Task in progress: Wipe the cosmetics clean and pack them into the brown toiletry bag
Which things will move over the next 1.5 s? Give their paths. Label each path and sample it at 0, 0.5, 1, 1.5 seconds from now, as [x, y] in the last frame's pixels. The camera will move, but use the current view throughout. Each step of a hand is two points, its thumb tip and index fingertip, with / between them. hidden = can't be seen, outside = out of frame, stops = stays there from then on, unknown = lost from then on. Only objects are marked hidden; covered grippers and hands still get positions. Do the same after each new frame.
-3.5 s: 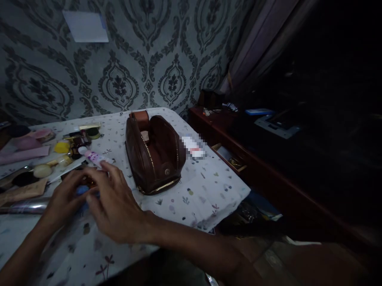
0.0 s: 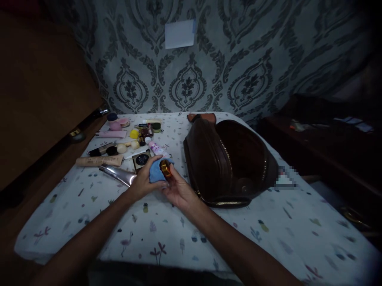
blue cleaning cloth: [156, 172] [153, 171] [148, 168] [153, 170]
small dark red jar with amber lid: [166, 169] [162, 169] [156, 174] [162, 169]
left hand: [166, 181]/[162, 157] [161, 175]/[159, 165] [149, 161]/[150, 171] [163, 176]/[160, 159]
right hand: [167, 163]/[162, 164] [162, 169]/[160, 176] [162, 169]/[156, 172] [168, 164]/[161, 168]

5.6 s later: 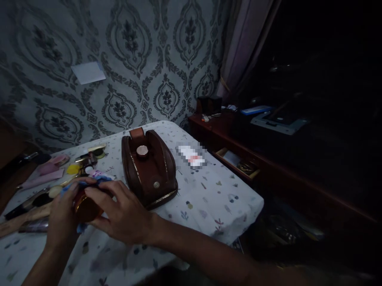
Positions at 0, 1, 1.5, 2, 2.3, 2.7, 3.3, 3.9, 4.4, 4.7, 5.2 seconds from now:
blue cleaning cloth: [85, 183] [115, 163] [115, 164] [116, 163] [116, 163] [115, 163] [117, 162] [68, 198] [76, 196] stops
small dark red jar with amber lid: [87, 207] [136, 160] hidden hidden hidden hidden [136, 162] [136, 162] hidden hidden hidden
white tube with pink cap: [98, 175] [98, 175] [98, 175] [98, 175] [98, 175] [98, 175] [98, 175] [98, 175] [98, 175] [98, 175] [90, 180]
left hand: [74, 184]/[90, 183] [113, 178]/[123, 166] [112, 180]/[123, 167] [114, 179]/[124, 166] [113, 180]/[124, 167] [114, 179]/[124, 166] [115, 181]/[126, 163] [65, 207]/[74, 196] [80, 196]/[78, 189] [79, 198]/[83, 193] [77, 197]/[83, 193]
right hand: [83, 221]/[84, 191] [143, 168]/[142, 158] unknown

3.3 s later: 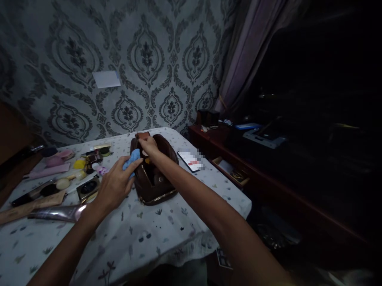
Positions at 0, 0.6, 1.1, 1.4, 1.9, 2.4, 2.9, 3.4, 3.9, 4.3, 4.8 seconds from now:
blue cleaning cloth: [133, 158] [80, 188] [85, 188] [86, 186] [86, 185] [84, 180] [93, 183] [86, 194] [94, 188] stops
white tube with pink cap: [103, 171] [103, 171] [103, 171] [103, 171] [100, 174] [104, 175] [102, 179] [85, 178] [95, 185] [95, 186] [93, 194]
left hand: [130, 174]/[140, 160] [78, 196]/[85, 187] [90, 188]/[87, 182] [90, 189]/[92, 186] [87, 189]/[92, 185] [81, 179]/[86, 174] [90, 175]/[95, 172] [92, 177]/[95, 177] [104, 184]/[101, 187] [92, 181]/[94, 186] [93, 180]/[100, 176]

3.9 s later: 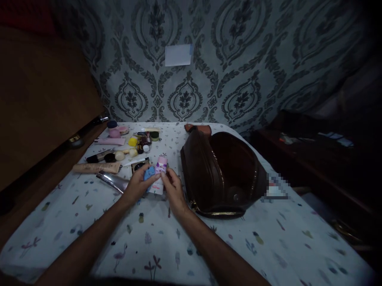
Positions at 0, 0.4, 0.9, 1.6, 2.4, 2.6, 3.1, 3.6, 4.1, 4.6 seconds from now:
white tube with pink cap: [158, 176] [158, 177] [158, 187] [154, 192] [158, 183] [159, 181] [151, 185] [156, 181] [168, 175] [168, 179]
left hand: [161, 174]/[155, 175] [150, 166]/[149, 172] [152, 166]/[155, 163] [150, 166]/[144, 176] [153, 165]/[156, 162] [156, 168]/[157, 160] [152, 167]/[151, 170] [157, 171]/[153, 178] [162, 182]/[163, 172] [161, 179]/[154, 184]
right hand: [161, 172]/[159, 171] [162, 170]/[162, 172] [158, 172]/[154, 180] [148, 182]/[147, 192] unknown

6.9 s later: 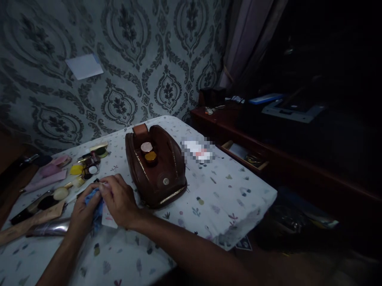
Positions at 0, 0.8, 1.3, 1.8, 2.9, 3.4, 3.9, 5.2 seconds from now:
blue cleaning cloth: [94, 205] [94, 194] [90, 212] hidden [83, 213] hidden hidden [97, 196]
white tube with pink cap: [108, 208] [106, 218] [113, 217] [107, 219] [98, 211] [97, 213] [92, 209] [105, 194]
left hand: [103, 189]/[103, 190] [101, 185]/[105, 184] [98, 198]/[103, 192] unknown
right hand: [99, 187]/[98, 182] [84, 204]/[105, 174] [92, 197]/[101, 189] [89, 222]/[88, 205] [85, 211]/[95, 205] [88, 218]/[96, 217] [82, 220]/[95, 204] [106, 205]/[104, 178]

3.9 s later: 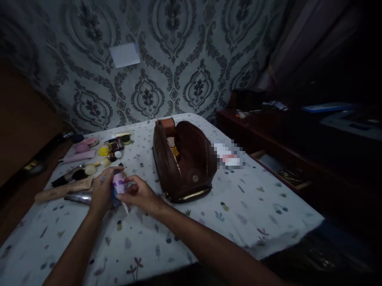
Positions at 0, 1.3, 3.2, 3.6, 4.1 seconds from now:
blue cleaning cloth: hidden [124, 178] hidden [135, 193] [140, 202]
white tube with pink cap: [121, 190] [131, 178] [134, 188] [182, 182] [199, 172]
right hand: [114, 197]/[122, 186] [131, 189]/[132, 164] [127, 189]/[128, 180] [177, 187]/[180, 172] [197, 173]/[201, 158]

